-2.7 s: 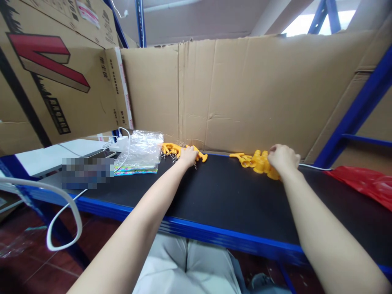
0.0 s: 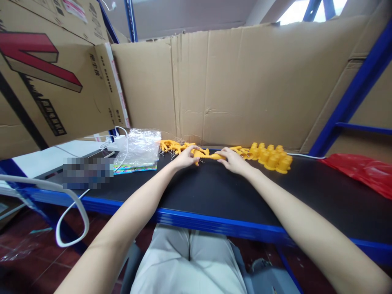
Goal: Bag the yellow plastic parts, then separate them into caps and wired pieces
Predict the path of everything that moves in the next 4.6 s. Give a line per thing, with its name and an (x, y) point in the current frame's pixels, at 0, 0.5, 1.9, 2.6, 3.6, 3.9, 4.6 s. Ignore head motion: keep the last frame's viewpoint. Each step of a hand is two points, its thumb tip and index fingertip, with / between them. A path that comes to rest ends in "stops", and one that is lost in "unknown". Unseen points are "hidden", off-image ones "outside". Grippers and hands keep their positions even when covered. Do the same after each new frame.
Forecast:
yellow plastic cap: (217, 156) (216, 156) (217, 157) (216, 155) (216, 156) (216, 156) (241, 139)
yellow T-handle with spiral wire: (199, 154) (198, 154) (199, 154) (199, 154) (198, 155) (199, 155) (226, 135)
right hand: (219, 159)/(213, 155) (216, 161)/(212, 149) (220, 154)/(217, 157) (220, 155)/(217, 157) (219, 159)/(218, 155) (219, 156)/(218, 158) (238, 141)/(242, 140)

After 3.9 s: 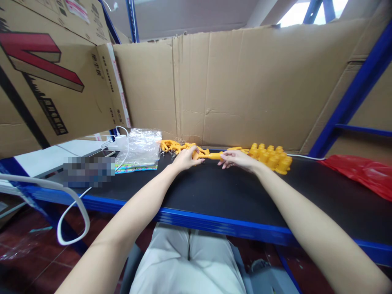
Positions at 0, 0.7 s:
yellow plastic cap: (217, 156) (241, 139)
yellow T-handle with spiral wire: (199, 155) (226, 135)
left hand: (204, 161)/(199, 153) (203, 157)/(201, 144)
right hand: (219, 156)/(219, 158) (238, 142)/(242, 140)

